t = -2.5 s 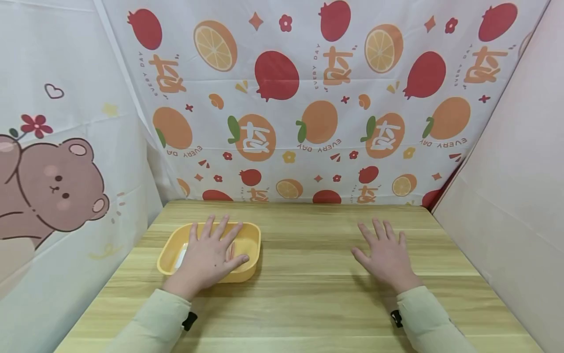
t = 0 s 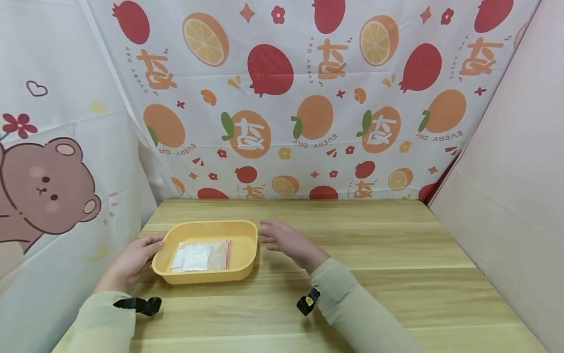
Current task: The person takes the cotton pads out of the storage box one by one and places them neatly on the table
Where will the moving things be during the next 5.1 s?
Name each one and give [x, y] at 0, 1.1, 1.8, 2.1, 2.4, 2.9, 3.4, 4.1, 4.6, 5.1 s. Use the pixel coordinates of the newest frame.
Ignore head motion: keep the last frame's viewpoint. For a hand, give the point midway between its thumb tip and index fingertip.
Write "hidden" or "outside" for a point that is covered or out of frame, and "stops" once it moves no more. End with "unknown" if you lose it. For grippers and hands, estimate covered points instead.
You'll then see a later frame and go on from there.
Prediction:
clear zip bag with white cotton pad: [206, 256] [206, 256] [206, 256] [206, 256] [206, 256] [200, 255] [197, 255] [198, 252] [204, 251] [218, 248]
right hand: [245, 224] [202, 232] [203, 234] [203, 232] [203, 233] [201, 236] [199, 248] [208, 251] [210, 242] [205, 232]

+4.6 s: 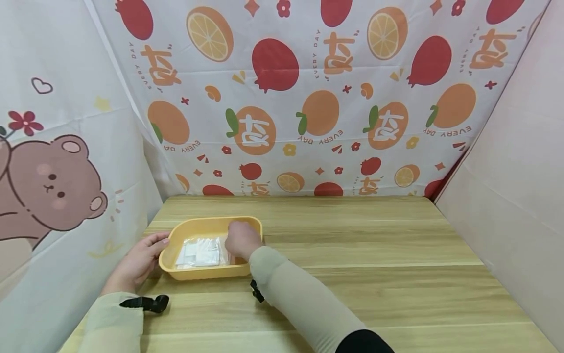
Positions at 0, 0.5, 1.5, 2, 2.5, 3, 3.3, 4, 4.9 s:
clear zip bag with white cotton pad: [210, 250] [224, 247] [260, 233] [291, 257] [282, 263] [277, 259] stops
right hand: [215, 241] [211, 231] [242, 209] [263, 239] [258, 246] [252, 240] [251, 237] [253, 234] [237, 224]

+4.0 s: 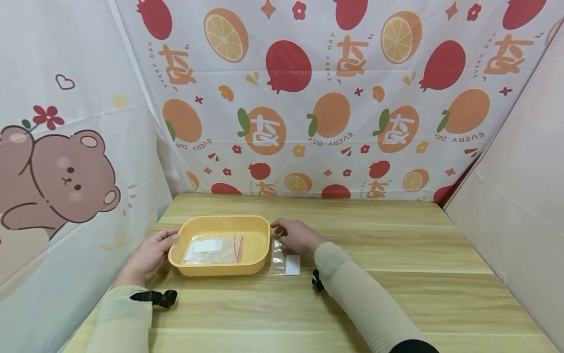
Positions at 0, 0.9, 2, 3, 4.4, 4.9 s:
clear zip bag with white cotton pad: [214, 248] [214, 248] [214, 248] [208, 250] [209, 249] [220, 239]
right hand: [261, 233] [245, 222] [215, 233] [212, 247] [205, 244] [210, 230]

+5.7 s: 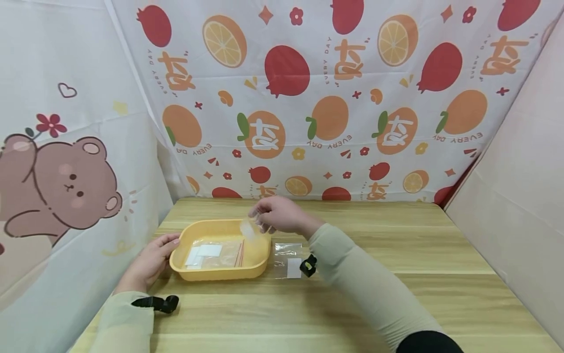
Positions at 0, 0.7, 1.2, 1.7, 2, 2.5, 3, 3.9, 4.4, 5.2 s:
clear zip bag with white cotton pad: [255, 226] [308, 254] [319, 263] [318, 264] [321, 261] stops
right hand: [238, 220] [287, 243] [297, 251] [297, 246] [296, 246] [294, 244] [292, 244] [290, 238] [285, 232] [248, 228]

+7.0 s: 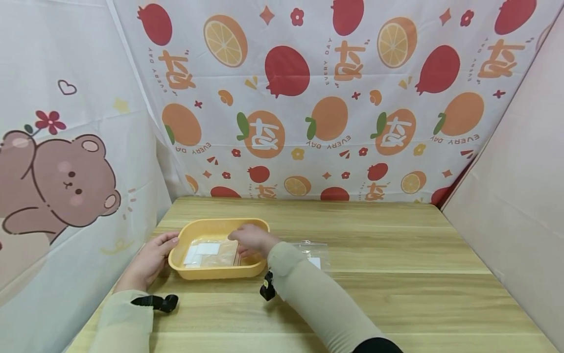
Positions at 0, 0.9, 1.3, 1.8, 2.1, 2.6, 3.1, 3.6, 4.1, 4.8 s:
clear zip bag with white cotton pad: [218, 252] [213, 252] [210, 252] [210, 253] [208, 253] [206, 253] [206, 253] [210, 240] [225, 229] [255, 227]
right hand: [216, 235] [215, 234] [212, 238] [212, 237] [211, 236] [204, 244] [204, 257] [206, 241] [217, 227] [243, 220]

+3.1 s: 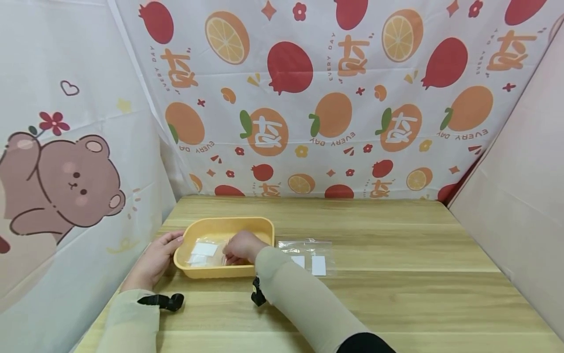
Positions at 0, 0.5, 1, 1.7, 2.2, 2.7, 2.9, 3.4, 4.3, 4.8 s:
clear zip bag with white cotton pad: [211, 252] [214, 239] [229, 228] [259, 227] [298, 236] [340, 267] [350, 273] [354, 262] [351, 258] [351, 258]
right hand: [208, 256] [210, 240] [221, 226] [247, 219] [284, 228] [320, 255] [328, 257] [332, 248] [324, 240] [322, 239]

